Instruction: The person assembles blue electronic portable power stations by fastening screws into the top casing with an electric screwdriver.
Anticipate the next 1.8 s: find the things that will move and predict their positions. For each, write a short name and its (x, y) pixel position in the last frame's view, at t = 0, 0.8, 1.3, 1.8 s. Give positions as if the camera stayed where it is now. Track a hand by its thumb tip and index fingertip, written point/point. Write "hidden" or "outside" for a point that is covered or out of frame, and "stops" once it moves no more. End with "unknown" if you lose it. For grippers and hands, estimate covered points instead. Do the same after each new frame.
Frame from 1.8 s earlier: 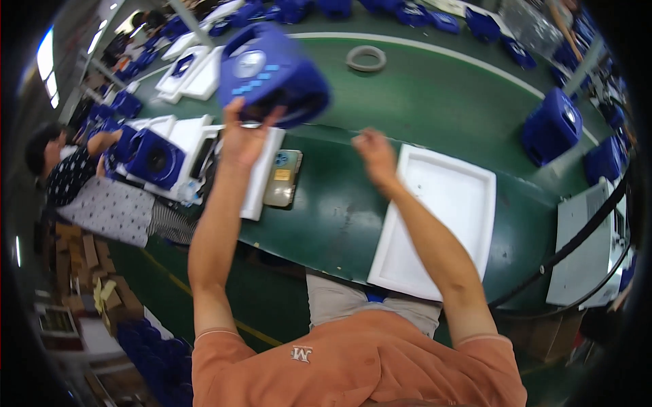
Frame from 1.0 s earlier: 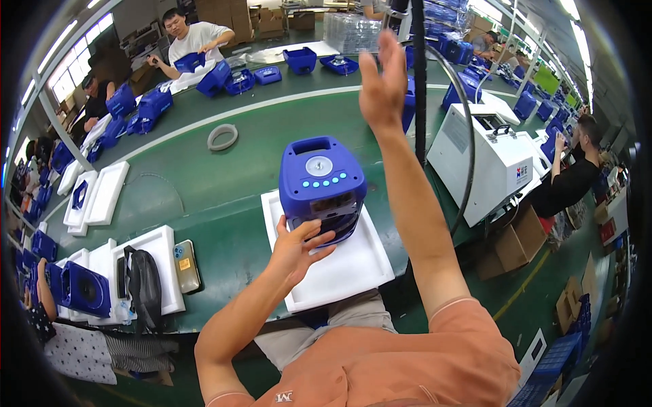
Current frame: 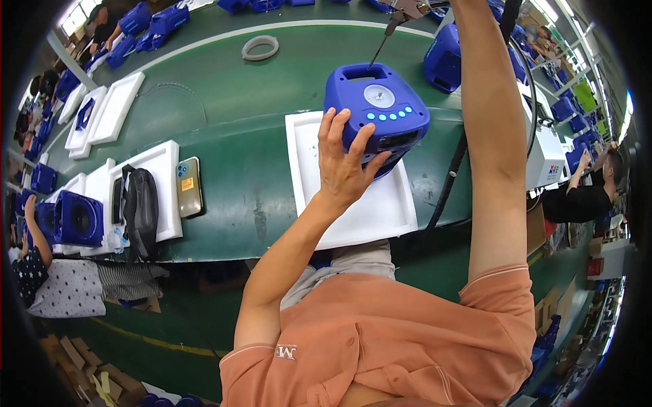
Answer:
blue speaker-like power station: (375, 117) (369, 113) (358, 116) (378, 118)
hanging electric screwdriver: (405, 10) (368, 29) (367, 23) (431, 22)

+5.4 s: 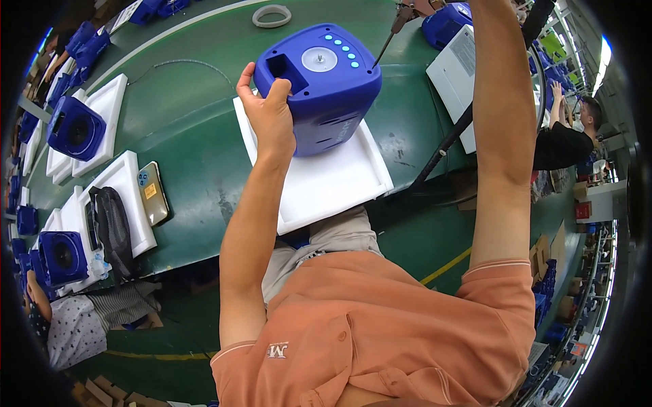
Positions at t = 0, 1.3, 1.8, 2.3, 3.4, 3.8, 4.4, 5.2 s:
blue speaker-like power station: (320, 90) (276, 114) (205, 123) (190, 19) (219, 8) stops
blue speaker-like power station: (75, 128) (75, 128) (75, 128) (75, 128) (89, 111) (219, 67) (315, 96) (320, 99)
hanging electric screwdriver: (410, 12) outside hidden hidden hidden hidden outside outside
left hand: (287, 80)/(256, 65) (220, 153)/(225, 139) (177, 211)/(184, 174) (156, 50)/(156, 54) (81, 110)/(84, 110) (198, 83)/(201, 77) (316, 96)/(297, 106) (318, 183)/(269, 153)

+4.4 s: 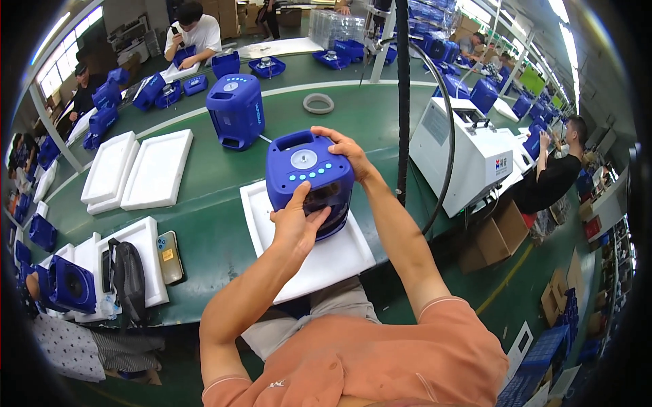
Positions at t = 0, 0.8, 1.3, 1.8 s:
hanging electric screwdriver: (377, 25) (370, 33) (342, 68) (301, 87)
white foam tray: (308, 239) (306, 234) (305, 237) (295, 233)
left hand: (307, 183)/(296, 191) (316, 255)/(275, 230) (284, 254)/(256, 233) (282, 169)/(265, 157)
right hand: (331, 149)/(313, 130) outside outside outside

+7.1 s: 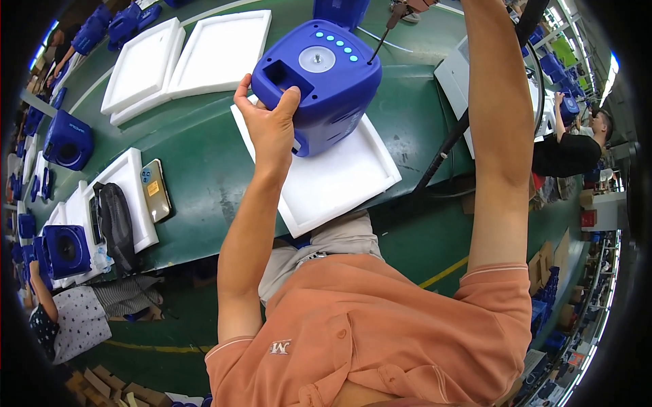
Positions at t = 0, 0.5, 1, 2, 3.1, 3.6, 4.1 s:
blue speaker-like power station: (318, 88) (321, 82) (262, 138) (250, 9) (256, 4) stops
blue speaker-like power station: (68, 139) (68, 139) (68, 139) (68, 139) (68, 139) (68, 139) (78, 127)
hanging electric screwdriver: (404, 10) (396, 18) outside hidden outside stops
left hand: (294, 88)/(247, 79) (299, 87)/(253, 73) (219, 184)/(231, 161) (228, 2)/(226, 21) (238, 148)/(233, 143) (207, 146)/(206, 139) (70, 130)/(81, 139)

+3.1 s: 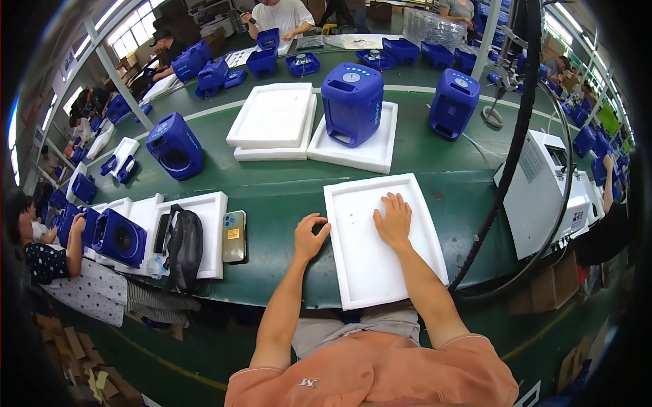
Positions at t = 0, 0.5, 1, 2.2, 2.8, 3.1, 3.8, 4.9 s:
blue speaker-like power station: (174, 146) (174, 146) (182, 150) (366, 185) (369, 191) (369, 191) (363, 193) (362, 193)
hanging electric screwdriver: (506, 66) (506, 66) (506, 66) (506, 66) (506, 66) (460, 62) (412, 87) (384, 89)
white foam tray: (383, 240) (383, 240) (383, 240) (383, 240) (362, 247) (381, 245) stops
left hand: (328, 225)/(323, 220) (300, 216)/(301, 210) (167, 147)/(174, 160) (373, 185)/(367, 182) (329, 274)/(318, 249) (321, 198)/(315, 179) (346, 178)/(331, 156) (353, 174)/(333, 154)
right hand: (376, 212)/(383, 198) (327, 209)/(330, 189) (269, 230)/(276, 207) (413, 158)/(386, 158) (415, 64)/(440, 50) outside outside outside

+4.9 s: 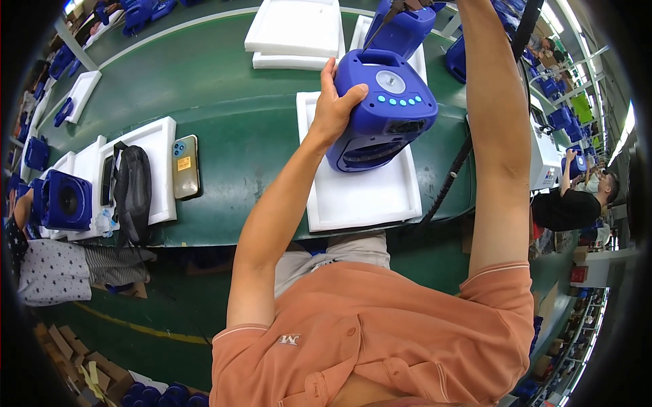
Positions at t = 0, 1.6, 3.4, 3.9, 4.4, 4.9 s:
blue speaker-like power station: (381, 109) (427, 120) (418, 119) (422, 122) (433, 129) (428, 127)
hanging electric screwdriver: (402, 6) hidden (502, 79) (495, 79) (501, 76) (495, 81)
left hand: (370, 86)/(334, 61) (417, 92)/(380, 63) (409, 89)/(376, 64) (413, 91)/(379, 61) (460, 109)/(450, 100) (439, 100)/(437, 99)

